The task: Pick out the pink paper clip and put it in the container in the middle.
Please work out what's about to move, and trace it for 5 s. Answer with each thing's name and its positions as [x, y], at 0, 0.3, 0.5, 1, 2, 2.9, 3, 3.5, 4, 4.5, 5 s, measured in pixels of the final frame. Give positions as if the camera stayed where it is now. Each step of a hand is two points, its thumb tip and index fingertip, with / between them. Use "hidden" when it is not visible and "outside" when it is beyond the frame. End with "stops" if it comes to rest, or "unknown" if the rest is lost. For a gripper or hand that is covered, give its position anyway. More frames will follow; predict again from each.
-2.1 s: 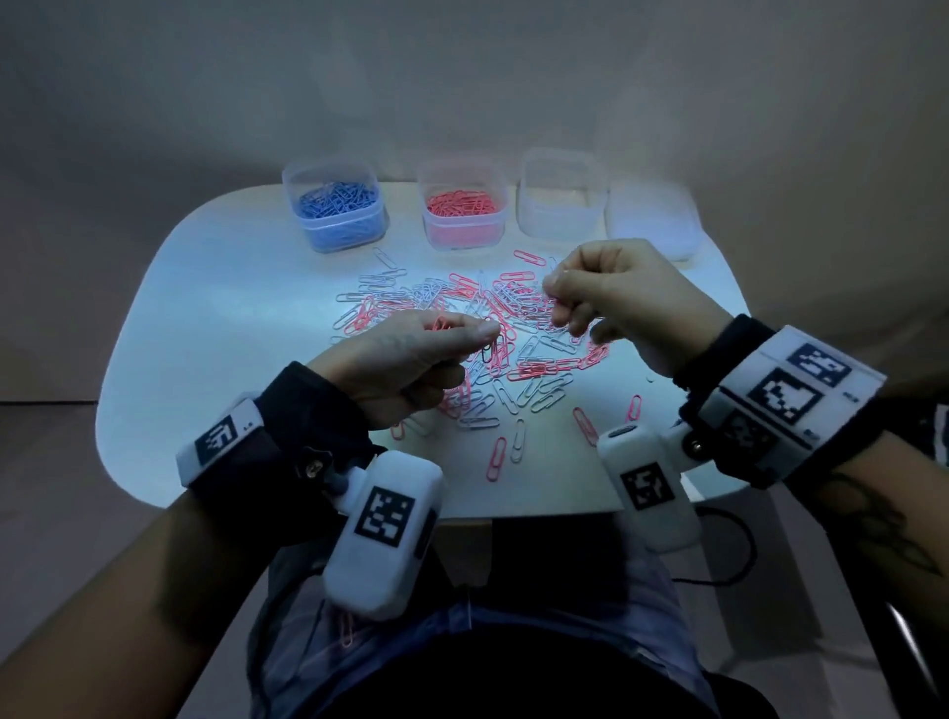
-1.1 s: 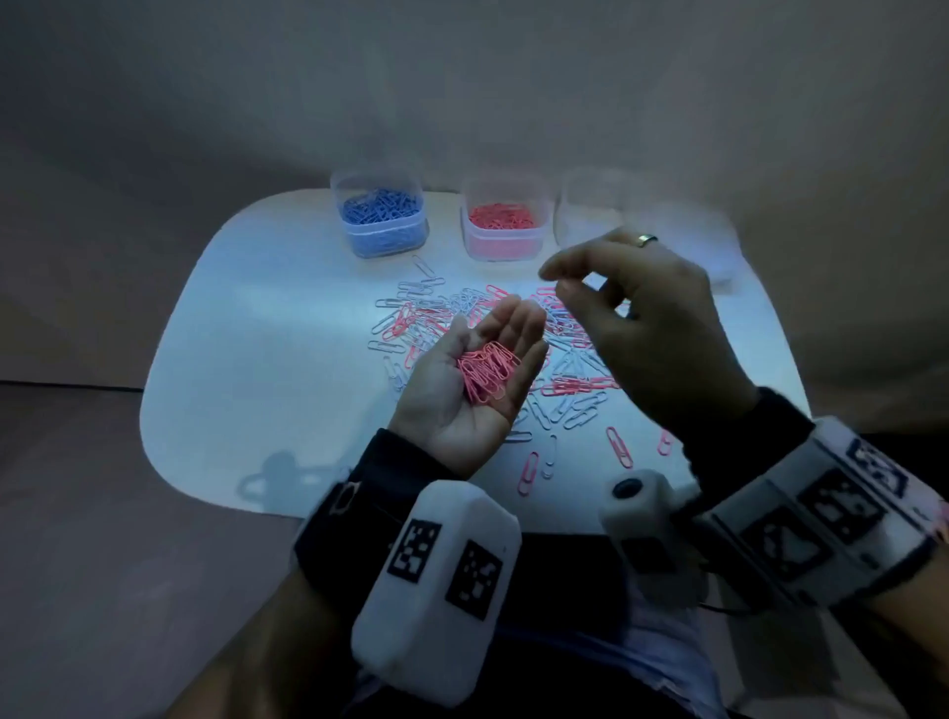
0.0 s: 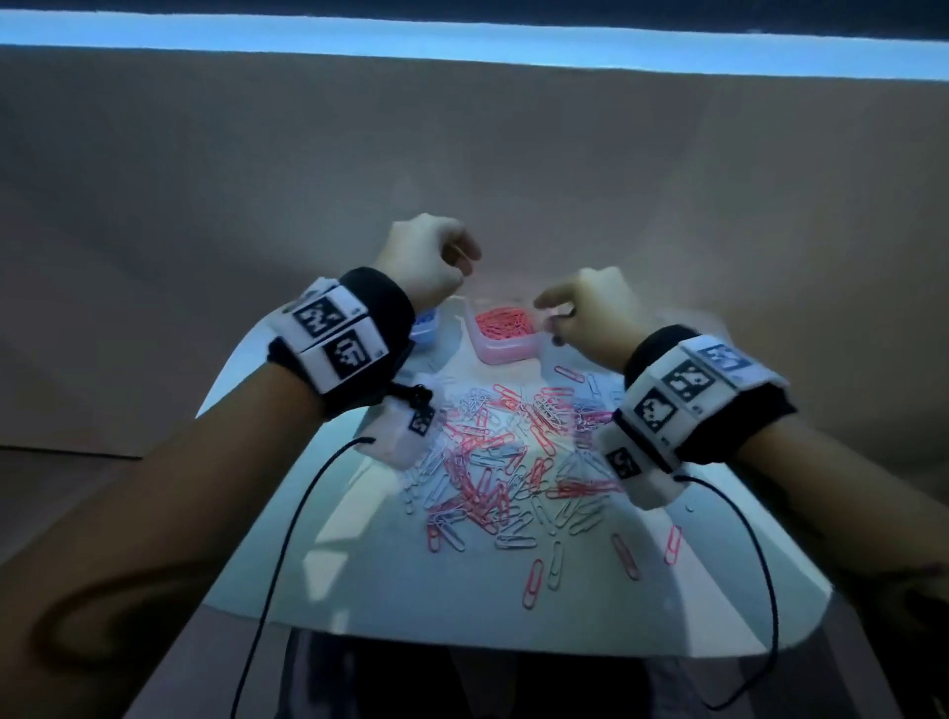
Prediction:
bunch of pink paper clips: hidden hidden hidden hidden [413, 431] hidden hidden hidden hidden [471, 451] [376, 453]
left hand: [448, 273]/[476, 257] [447, 475]/[443, 439] [450, 475]/[460, 459] [458, 441]/[454, 417] [412, 367]/[425, 390] [477, 438]/[463, 418] [469, 437]/[460, 428] [469, 424]/[457, 439] [476, 424]/[464, 438] [466, 365]/[526, 422] [403, 395]/[380, 427]
right hand: [551, 317]/[534, 306] [576, 429]/[572, 429] [520, 393]/[522, 384] [511, 417]/[510, 412] [502, 375]/[505, 373] [517, 422]/[517, 414] [520, 415]/[521, 413] [530, 422]/[532, 417] [521, 412]/[525, 417] [460, 434]/[474, 445] [485, 461]/[483, 444]

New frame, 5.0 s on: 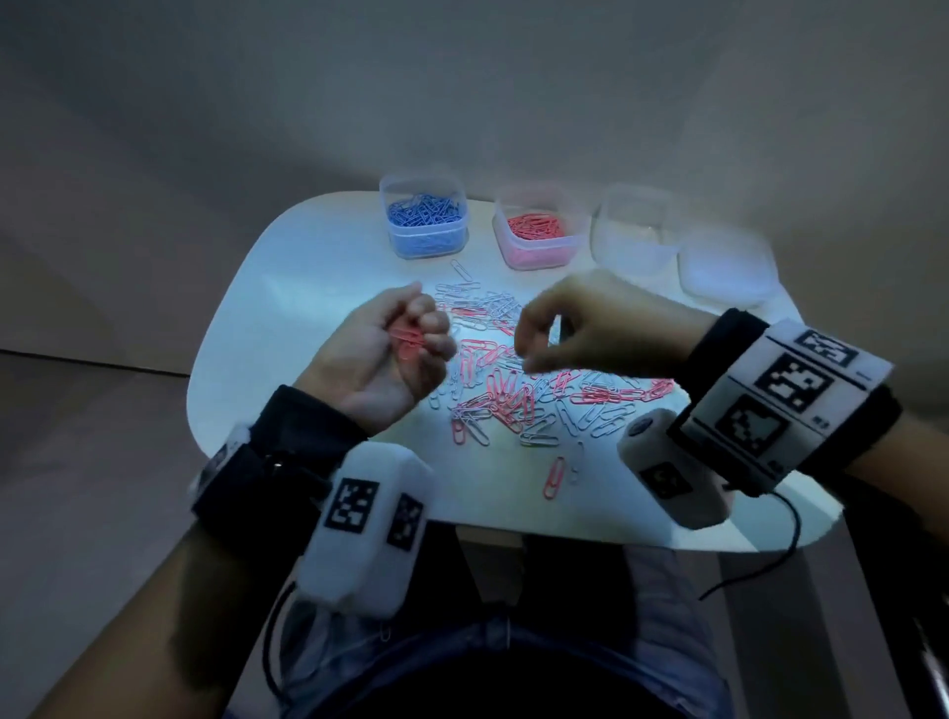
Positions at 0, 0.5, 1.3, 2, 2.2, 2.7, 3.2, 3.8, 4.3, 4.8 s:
bunch of pink paper clips: [406, 340] [382, 350] [471, 350] hidden hidden hidden hidden [478, 347] [462, 357] hidden
pink paper clip: hidden hidden hidden hidden hidden hidden [553, 333] [531, 283] hidden hidden
left hand: [435, 284]/[412, 312] [407, 282]/[381, 324] [445, 303]/[498, 292] [388, 247]/[370, 307] [453, 331]/[449, 348] [480, 395]/[477, 383] [448, 310]/[434, 318] [461, 290]/[512, 277] [453, 274]/[497, 287] [480, 342]/[462, 337]
right hand: [514, 359]/[512, 345] [517, 379]/[490, 371] [529, 314]/[535, 316] [528, 363]/[512, 340] [496, 369]/[477, 346] [511, 387]/[508, 381] [557, 357]/[558, 332] [530, 314]/[536, 304] [549, 285]/[552, 286] [532, 330]/[522, 333]

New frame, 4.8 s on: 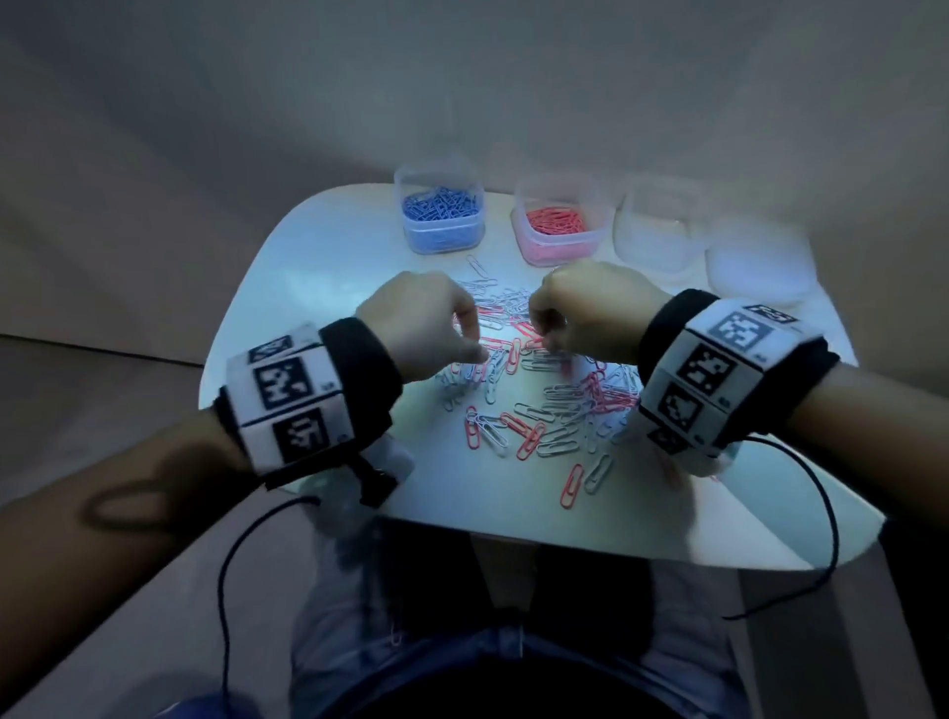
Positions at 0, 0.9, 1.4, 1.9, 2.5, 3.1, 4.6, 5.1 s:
bunch of pink paper clips: hidden hidden hidden hidden [488, 296] [476, 357] hidden hidden
left hand: [495, 342]/[477, 337] [509, 325]/[478, 329] [525, 344]/[517, 343] [511, 346]/[507, 343] [550, 340]/[531, 333] [490, 293]/[508, 313] [584, 142]/[605, 170] [450, 328]/[451, 298]
right hand: [550, 330]/[539, 333] [541, 347]/[544, 333] [534, 330]/[539, 319] [528, 344]/[526, 332] [564, 328]/[567, 303] [571, 319]/[571, 326] [587, 260]/[574, 262] [565, 242]/[551, 243]

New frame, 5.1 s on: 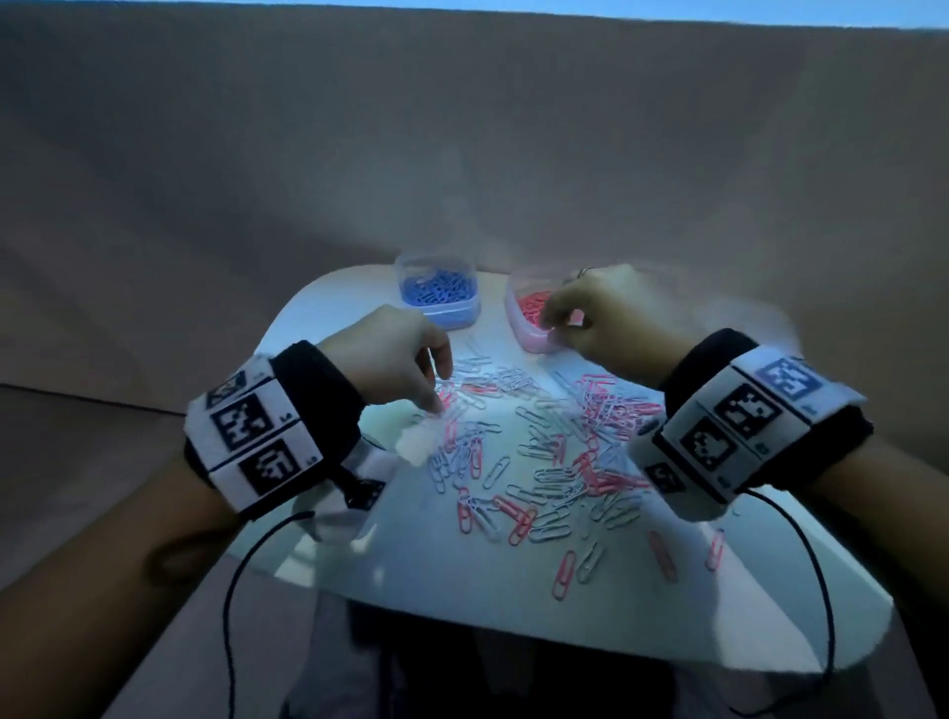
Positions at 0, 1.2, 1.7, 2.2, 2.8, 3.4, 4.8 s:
left hand: [444, 409]/[446, 379] [455, 396]/[449, 385] [441, 383]/[442, 379] [454, 433]/[449, 419] [484, 452]/[472, 445] [478, 417]/[483, 431] [485, 410]/[493, 444]
right hand: [554, 328]/[541, 328] [503, 385]/[501, 380] [513, 379]/[504, 370] [512, 392]/[507, 381] [518, 376]/[516, 372] [669, 456]/[656, 446] [618, 445]/[624, 456]

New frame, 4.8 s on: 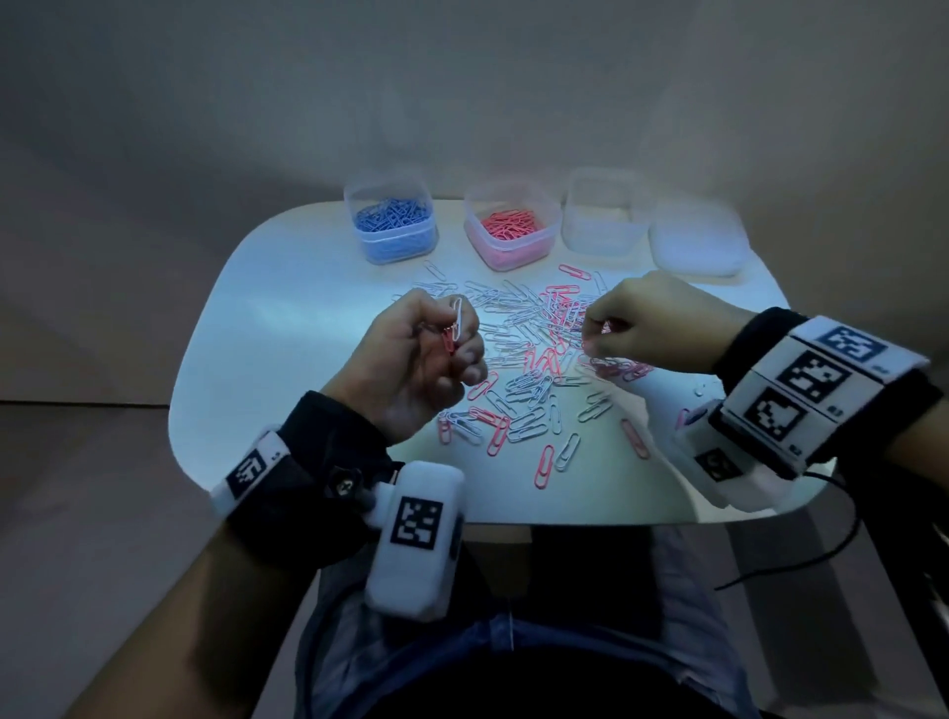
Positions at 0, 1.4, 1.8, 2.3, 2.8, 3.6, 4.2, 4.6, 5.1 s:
bunch of pink paper clips: [449, 341] hidden [474, 348] [473, 381] [464, 404] [317, 385] [344, 392] hidden hidden
left hand: [450, 317]/[460, 338] [505, 437]/[501, 428] [520, 394]/[502, 392] [448, 313]/[516, 361] [452, 374]/[499, 361] [326, 341]/[307, 362] [321, 351]/[339, 342] [348, 332]/[343, 383] [457, 418]/[460, 412]
right hand: [585, 344]/[591, 353] [559, 354]/[576, 362] [507, 387]/[505, 380] [483, 359]/[493, 384] [445, 397]/[426, 356] [426, 359]/[426, 345] [471, 324]/[462, 307] [435, 349]/[444, 337] [489, 349]/[495, 365]

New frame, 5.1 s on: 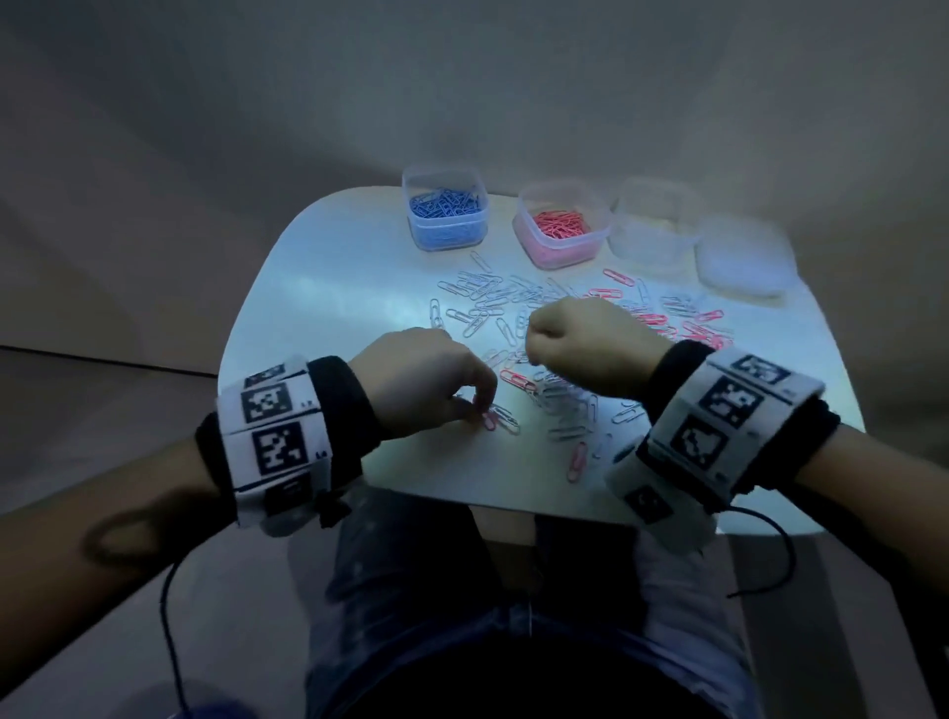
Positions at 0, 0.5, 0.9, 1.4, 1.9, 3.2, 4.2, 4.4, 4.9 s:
bunch of pink paper clips: hidden hidden hidden hidden [585, 363] [554, 437] [557, 377] [558, 363] [556, 371]
pink paper clip: [488, 420] [495, 417] [493, 419] [506, 373] hidden hidden hidden hidden hidden
left hand: [496, 406]/[498, 401] [510, 405]/[522, 395] [519, 408]/[510, 376] [524, 366]/[513, 378] [597, 321]/[633, 322] [578, 475]/[571, 478] [629, 325]/[623, 374] [586, 319]/[569, 358] [586, 319]/[564, 359]
right hand: [533, 342]/[536, 359] [522, 362]/[522, 370] [607, 282]/[628, 293] [679, 334]/[708, 349] [662, 314]/[673, 326] [676, 435]/[671, 439] [621, 384]/[648, 381] [677, 318]/[666, 302] [636, 324]/[625, 303]

